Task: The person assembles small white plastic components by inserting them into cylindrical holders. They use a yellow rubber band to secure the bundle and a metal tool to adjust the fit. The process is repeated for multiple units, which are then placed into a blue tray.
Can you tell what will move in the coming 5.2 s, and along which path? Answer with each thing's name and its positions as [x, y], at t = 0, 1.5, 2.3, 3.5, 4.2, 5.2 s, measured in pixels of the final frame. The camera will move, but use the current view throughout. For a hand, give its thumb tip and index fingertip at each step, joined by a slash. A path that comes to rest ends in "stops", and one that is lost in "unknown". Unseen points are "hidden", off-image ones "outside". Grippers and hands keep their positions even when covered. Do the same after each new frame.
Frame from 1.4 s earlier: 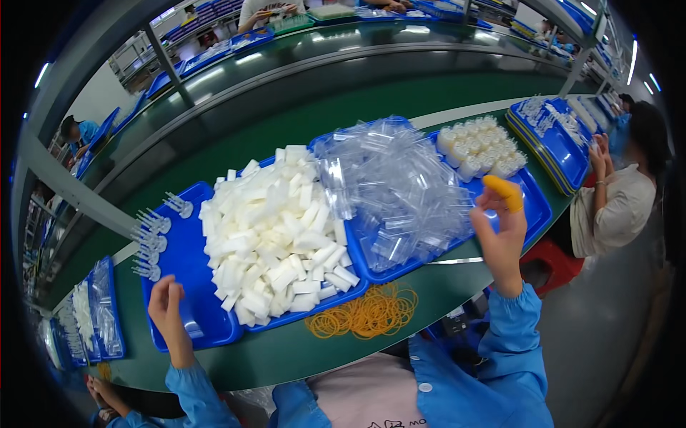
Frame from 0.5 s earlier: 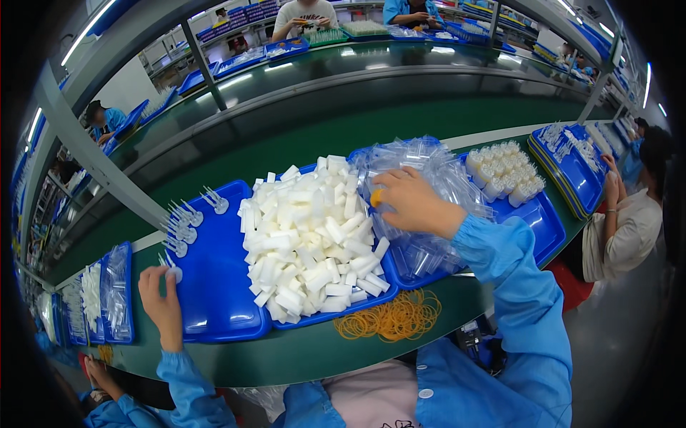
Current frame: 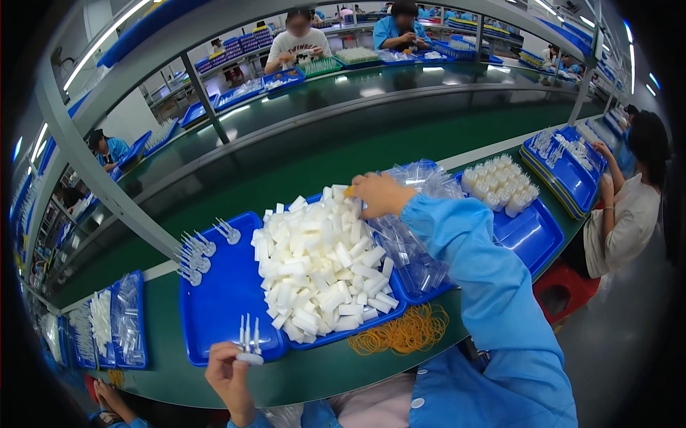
white pronged plastic holder: [250, 349] [235, 369] [234, 358] [225, 365] [315, 382] [344, 374]
left hand: [242, 357]/[238, 355] [229, 377]/[226, 369] [227, 368]/[224, 360] [220, 374]/[216, 366] [297, 386]/[303, 376] [344, 385]/[336, 379]
right hand: [365, 213]/[353, 194] [380, 209]/[371, 207] [365, 220]/[355, 207] [331, 198]/[322, 198] [358, 265]/[334, 257] [414, 388]/[412, 382]

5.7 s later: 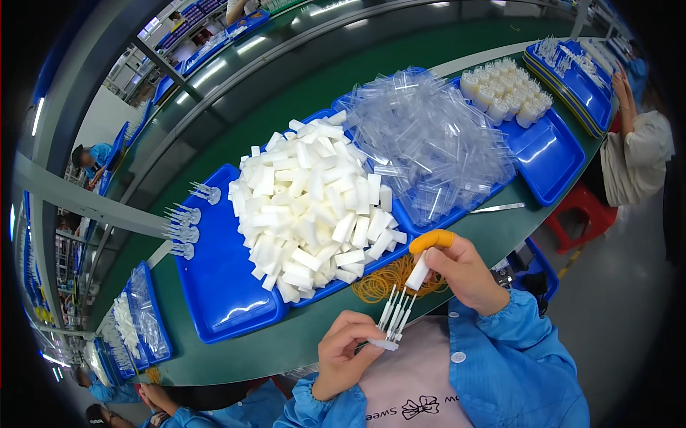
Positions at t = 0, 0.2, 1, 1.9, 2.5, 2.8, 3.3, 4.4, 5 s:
white pronged plastic holder: [390, 331] [392, 330] [354, 319] [354, 334] [373, 337] [375, 329] [366, 320] [374, 326] [367, 321]
white plastic block: [418, 273] [416, 273] [358, 302] [366, 323] [386, 330] hidden hidden hidden hidden
white plastic block: hidden hidden [381, 246] [391, 265] [392, 290] [385, 301] [371, 306] hidden hidden
white plastic block: hidden hidden hidden hidden hidden hidden hidden [390, 282] [370, 307]
left hand: [383, 346]/[383, 333] [385, 345]/[384, 333] [353, 327]/[342, 316] [345, 338]/[338, 332] [361, 345]/[358, 331] [369, 344]/[367, 333] [363, 332]/[351, 314] [372, 339]/[368, 327] [365, 334]/[354, 320]
right hand: [427, 252]/[413, 248] [425, 253]/[414, 245] [391, 250]/[400, 227] [405, 267]/[392, 249] [404, 279]/[384, 267] [398, 289]/[383, 275] [383, 288]/[373, 265] [396, 269]/[384, 262] [384, 287]/[374, 272]

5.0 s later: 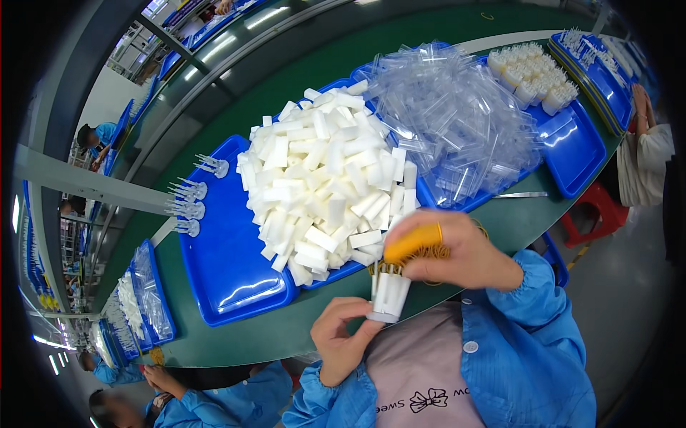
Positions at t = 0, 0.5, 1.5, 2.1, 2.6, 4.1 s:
white pronged plastic holder: [385, 308] [373, 304] [394, 310] [392, 317] [392, 315] [410, 309]
white plastic block: hidden hidden [407, 249] [399, 311] [393, 297] hidden
white plastic block: hidden hidden hidden [410, 205] [400, 204] [403, 292]
left hand: [381, 322]/[370, 306] [364, 313]/[360, 301] [386, 319]/[390, 315] [385, 325]/[375, 311] [385, 325]/[378, 318] [405, 337]/[426, 333]
right hand: [408, 273]/[398, 257] [409, 241]/[398, 233] [414, 240]/[398, 221] [410, 300]/[403, 288] [411, 217]/[409, 198] [408, 277]/[409, 269]

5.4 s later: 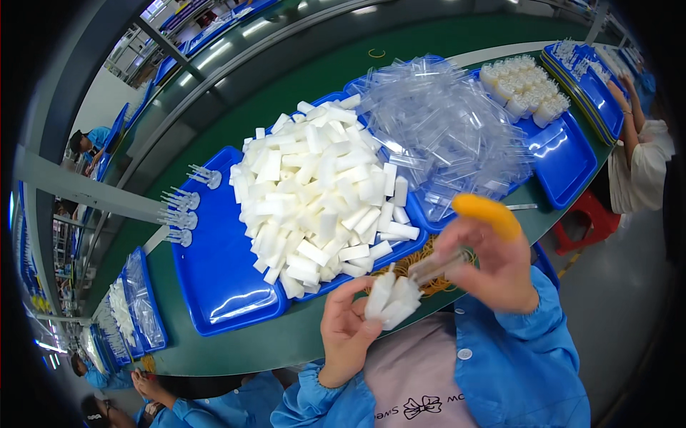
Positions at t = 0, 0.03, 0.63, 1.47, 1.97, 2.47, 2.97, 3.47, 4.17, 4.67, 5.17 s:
white pronged plastic holder: [386, 310] [387, 312] [379, 318] [369, 317] [373, 316] [370, 302] [375, 309] [392, 324] [380, 308] [384, 308] [385, 306]
clear plastic sleeve: [434, 266] [431, 277] [419, 314] [416, 312] [427, 310] [418, 289] [420, 296] [409, 324] [399, 309] [404, 311] [406, 308]
left hand: [379, 321]/[360, 280] [382, 325]/[363, 282] [360, 321]/[377, 297] [391, 334]/[368, 299] [395, 337]/[385, 312] [383, 317]/[357, 285] [378, 330]/[360, 302] [395, 344]/[376, 317] [382, 328]/[362, 304] [383, 328]/[365, 305] [387, 327]/[362, 288]
right hand: [448, 263]/[449, 209] [447, 282]/[448, 222] [437, 327]/[427, 307] [431, 321]/[430, 303] [433, 317]/[422, 288] [428, 296]/[428, 262] [437, 295]/[437, 277] [425, 322]/[428, 304] [439, 266]/[433, 250] [469, 199]/[446, 187] [461, 214]/[456, 187]

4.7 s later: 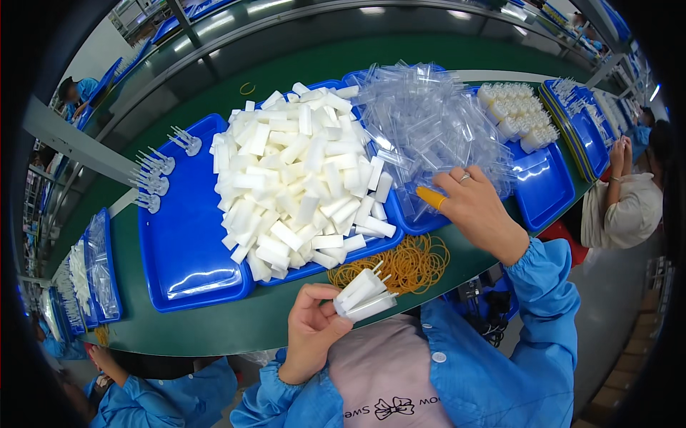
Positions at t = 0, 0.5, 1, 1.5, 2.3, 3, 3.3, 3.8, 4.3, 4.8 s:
white pronged plastic holder: [354, 302] [356, 299] [362, 302] [371, 308] [362, 290] [354, 288] [354, 291] [367, 297] [372, 302] [381, 306]
clear plastic sleeve: hidden [454, 208] [410, 272] [419, 282] [412, 277] [378, 291] [377, 292] hidden hidden hidden
clear plastic sleeve: hidden hidden hidden hidden hidden hidden hidden [431, 247] [419, 266] [421, 279]
left hand: [351, 322]/[335, 296] [356, 322]/[334, 278] [366, 326]/[352, 287] [376, 333]/[373, 300] [362, 314]/[347, 276] [356, 314]/[338, 281] [354, 315]/[336, 281] [369, 321]/[346, 293] [377, 324]/[358, 296] [376, 330]/[376, 299]
right hand: [451, 206]/[431, 191] [444, 218]/[444, 191] [415, 275]/[426, 242] [423, 288]/[437, 251] [422, 281]/[429, 258] [417, 231]/[424, 204] [416, 207]/[424, 191] [441, 240]/[446, 219] [428, 259]/[430, 239] [429, 285]/[429, 253]

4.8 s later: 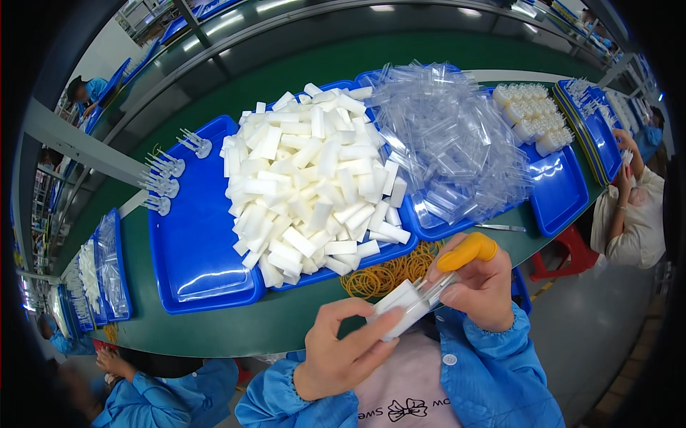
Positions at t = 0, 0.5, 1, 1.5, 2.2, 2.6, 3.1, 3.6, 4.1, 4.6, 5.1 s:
white pronged plastic holder: [393, 315] [376, 299] [383, 311] [353, 299] [372, 306] [385, 309] [396, 309] [372, 307] [377, 336] [346, 298] [360, 300]
clear plastic sleeve: [435, 290] [426, 294] [404, 314] [377, 300] hidden hidden hidden hidden hidden hidden hidden
clear plastic sleeve: hidden hidden hidden hidden [449, 271] [431, 279] [426, 292] [423, 299] [398, 343] [368, 302] hidden
left hand: [388, 337]/[388, 309] [374, 324]/[362, 282] [383, 336]/[368, 299] [348, 322]/[331, 283] [372, 331]/[351, 302] [382, 336]/[367, 312] [387, 334]/[390, 302] [374, 334]/[361, 290] [380, 364]/[361, 324] [344, 319]/[331, 284] [360, 322]/[341, 285]
right hand: [442, 296]/[443, 264] [439, 293]/[447, 273] [418, 314]/[425, 295] [415, 226]/[432, 212] [474, 251]/[461, 246] [445, 254]/[439, 255] [431, 268]/[430, 264] [435, 297]/[442, 270] [413, 347]/[422, 335] [474, 223]/[482, 197] [465, 239]/[469, 215]

